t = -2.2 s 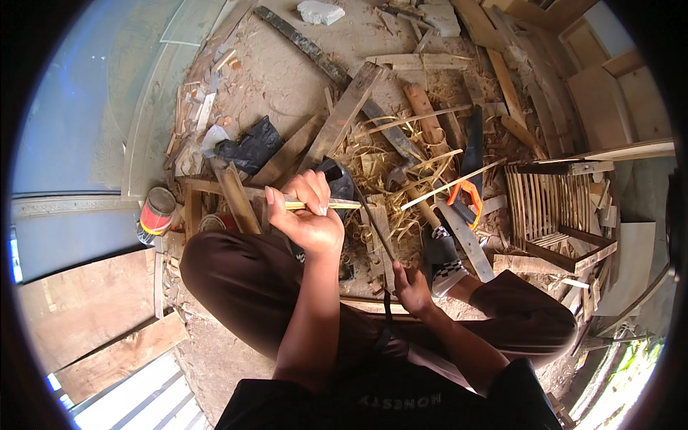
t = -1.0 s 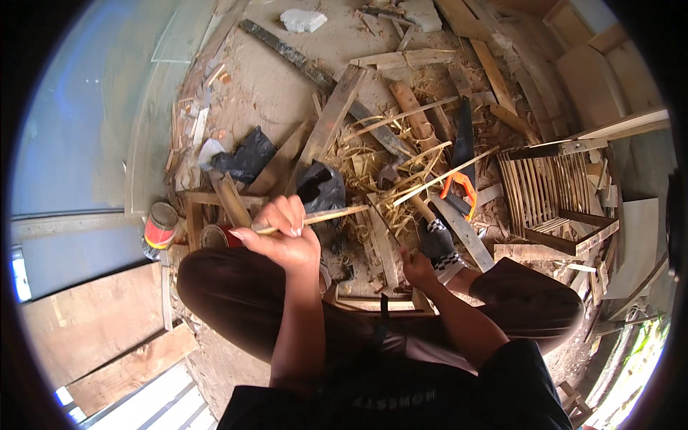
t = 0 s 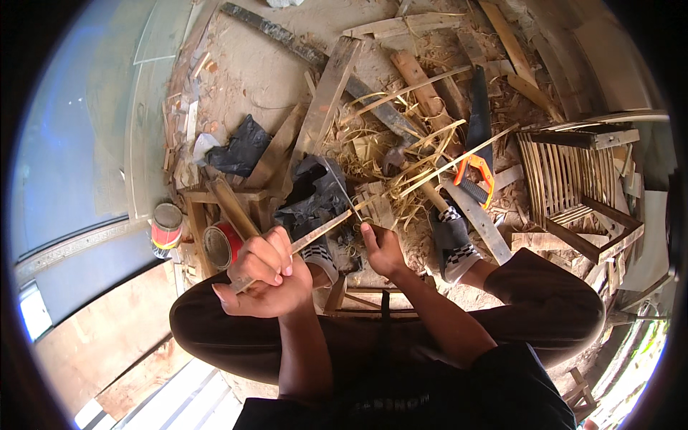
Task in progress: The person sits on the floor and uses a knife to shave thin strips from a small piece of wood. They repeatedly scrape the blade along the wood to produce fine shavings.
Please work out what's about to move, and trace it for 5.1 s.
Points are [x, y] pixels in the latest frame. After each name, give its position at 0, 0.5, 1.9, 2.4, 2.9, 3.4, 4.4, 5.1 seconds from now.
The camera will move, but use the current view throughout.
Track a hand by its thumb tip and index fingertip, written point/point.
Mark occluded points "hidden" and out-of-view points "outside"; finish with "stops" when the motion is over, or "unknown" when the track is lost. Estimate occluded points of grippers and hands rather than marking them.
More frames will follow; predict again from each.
long knife with wooden handle: [351, 206] [379, 213] [358, 211] [371, 214] [376, 214] [356, 212] [380, 214] [370, 209]
thin bamboo stick: [305, 240] [303, 234] [298, 227] [298, 232] [299, 229] [295, 234] [298, 240] [296, 247]
left hand: [210, 288]/[275, 288] [203, 284]/[267, 288] [192, 276]/[252, 277] [196, 278]/[253, 280] [191, 277]/[246, 279] [192, 276]/[245, 278] [194, 283]/[252, 278] [204, 299]/[264, 278]
right hand: [368, 224]/[367, 241] [375, 224]/[379, 243] [368, 232]/[370, 246] [372, 228]/[374, 245] [374, 227]/[376, 243] [372, 229]/[372, 243] [383, 227]/[381, 245] [373, 226]/[376, 238]

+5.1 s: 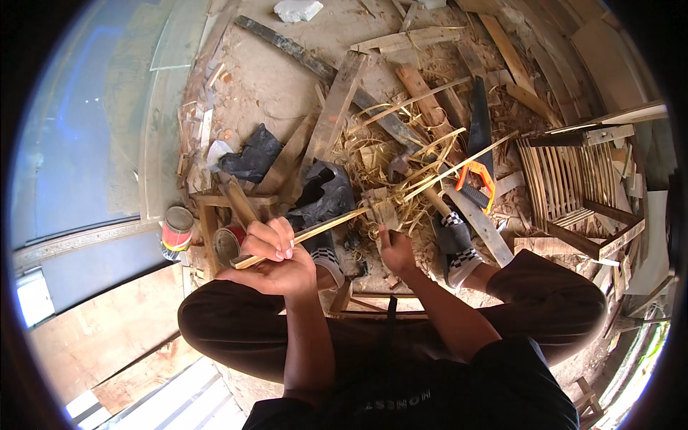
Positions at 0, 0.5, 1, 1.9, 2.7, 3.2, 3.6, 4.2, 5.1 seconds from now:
long knife with wooden handle: [376, 213] [371, 214] [367, 212] [360, 213] [359, 213] [384, 224] [388, 224] [362, 222] [367, 214]
left hand: [215, 279]/[273, 263] [211, 277]/[268, 258] [210, 274]/[266, 256] [213, 286]/[271, 267] [227, 282]/[286, 273] [227, 278]/[285, 270] [223, 270]/[281, 266] [221, 270]/[279, 264] [225, 291]/[281, 272]
right hand: [378, 228]/[382, 241] [377, 229]/[382, 242] [380, 233]/[382, 244] [373, 231]/[378, 247] [375, 234]/[376, 246] [383, 238]/[387, 252] [387, 244]/[394, 248] [387, 247]/[391, 254] [384, 234]/[389, 251]

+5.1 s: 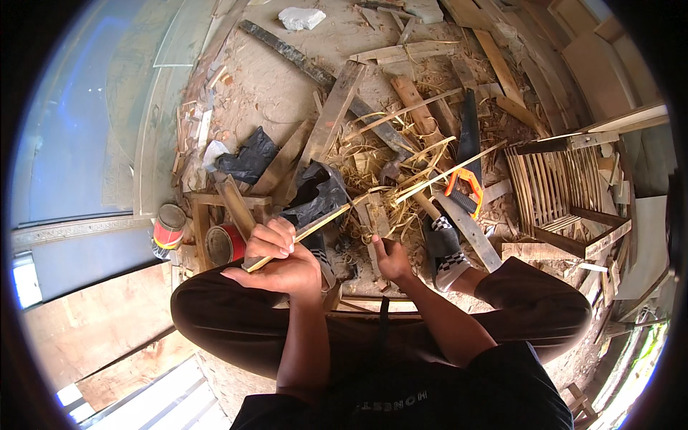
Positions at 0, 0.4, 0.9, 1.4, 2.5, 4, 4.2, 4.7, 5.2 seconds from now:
long knife with wooden handle: [359, 216] [360, 217] [351, 212] [380, 221] [381, 220] [469, 65] [474, 70] [422, 123] [425, 110]
thin bamboo stick: [306, 231] [307, 231] [305, 225] [302, 218] [290, 216] [259, 139] [255, 141] [316, 71] [355, 107]
left hand: [223, 275]/[278, 259] [222, 271]/[280, 263] [217, 267]/[276, 256] [204, 258]/[260, 246] [169, 269]/[221, 259] [119, 200]/[135, 193] [126, 202]/[142, 170] [350, 112]/[346, 100] [350, 137]/[353, 119]
right hand: [375, 235]/[379, 253] [374, 235]/[377, 249] [366, 231]/[366, 240] [374, 235]/[378, 245] [386, 231]/[392, 249] [430, 97]/[430, 105] [429, 104]/[428, 111] [384, 137]/[381, 142] [409, 111]/[394, 124]

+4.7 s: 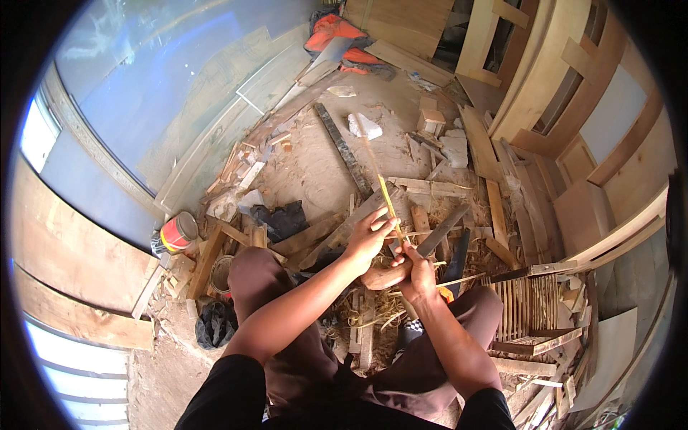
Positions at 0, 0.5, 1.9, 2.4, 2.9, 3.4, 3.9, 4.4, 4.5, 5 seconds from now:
long knife with wooden handle: [432, 240] [435, 233] [442, 250] [446, 246] [447, 245] [387, 267] [337, 280] [348, 291] [350, 290] [345, 282]
thin bamboo stick: [382, 184] [396, 216] [359, 283] [359, 282] [363, 283] [357, 286] [349, 286] [350, 284] [353, 282] [358, 277]
left hand: [393, 218]/[389, 210] [387, 234]/[392, 223] [349, 276]/[351, 276] [324, 267]/[349, 267] [331, 264]/[340, 280] [316, 273]/[329, 293] [305, 279]/[324, 300] [309, 275]/[327, 297] [313, 275]/[331, 297] [318, 271]/[335, 294]
right hand: [406, 242]/[402, 245] [425, 231]/[413, 236] [434, 241]/[431, 242] [432, 241]/[430, 242] [433, 241]/[427, 242] [396, 306]/[396, 286] [354, 332]/[354, 311] stops

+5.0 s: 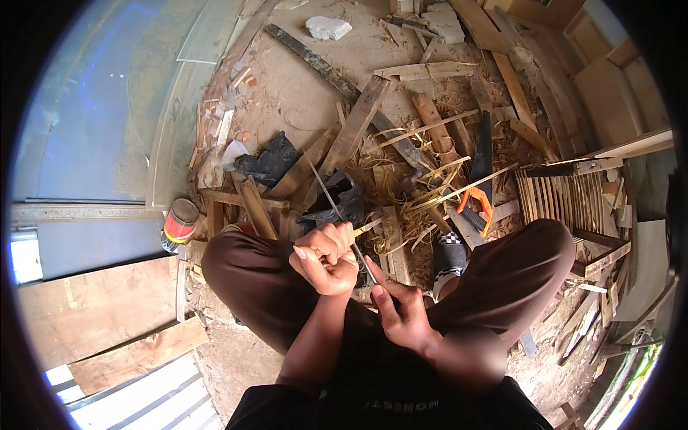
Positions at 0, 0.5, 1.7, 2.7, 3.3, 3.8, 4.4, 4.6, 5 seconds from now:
long knife with wooden handle: [346, 228] [350, 230] [355, 215] [347, 216] [391, 232] [391, 240] [395, 234] [369, 217] [395, 234]
thin bamboo stick: [351, 233] [352, 236] [353, 233] [340, 233] [340, 232] [339, 231] [329, 230] stops
left hand: [292, 247]/[329, 261] [290, 247]/[327, 261] [286, 244]/[326, 254] [275, 239]/[315, 248] [273, 240]/[313, 249] [279, 233]/[319, 243] [278, 232]/[318, 241] [284, 234]/[325, 243] [281, 229]/[321, 240]
right hand: [377, 288]/[371, 261] [378, 285]/[372, 262] [377, 260]/[373, 240] [376, 253]/[371, 237] [389, 250]/[388, 243] [387, 263]/[397, 259] [398, 265]/[400, 265] [377, 258]/[384, 258] [396, 266]/[402, 267]

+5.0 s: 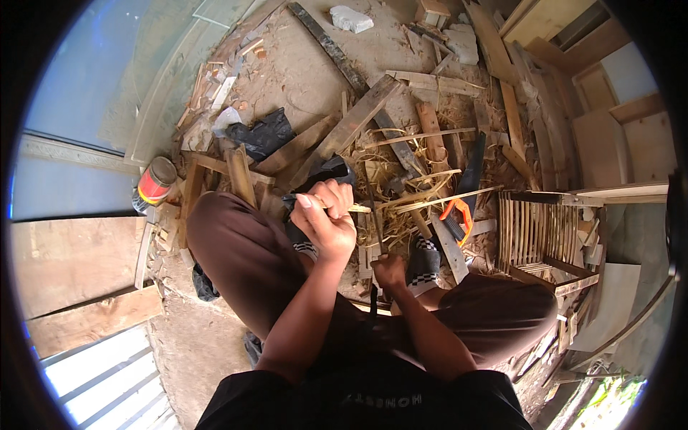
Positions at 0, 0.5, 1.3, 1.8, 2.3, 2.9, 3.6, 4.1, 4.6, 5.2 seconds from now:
long knife with wooden handle: [377, 229] [382, 235] [381, 224] [381, 238] [385, 240] [385, 237] [339, 227] [353, 223] [341, 223] [347, 221]
thin bamboo stick: [344, 207] [343, 207] [342, 212] [328, 222] [314, 215] [319, 214] [335, 231] [351, 229] [352, 235] [352, 224]
left hand: [295, 194]/[328, 215] [286, 196]/[320, 215] [285, 214]/[321, 235] [267, 225]/[305, 243] [242, 217]/[283, 231] [250, 215]/[292, 226] [261, 224]/[301, 256] [299, 211]/[318, 249] [298, 223]/[318, 265] [297, 208]/[319, 252]
right hand: [374, 261]/[379, 263] [384, 266]/[386, 266] [380, 258]/[384, 263] [392, 271]/[395, 269] [393, 277]/[398, 276] [395, 265]/[398, 269] [355, 288]/[359, 254] [369, 276]/[372, 246] [365, 288]/[368, 255] [362, 278]/[364, 247]

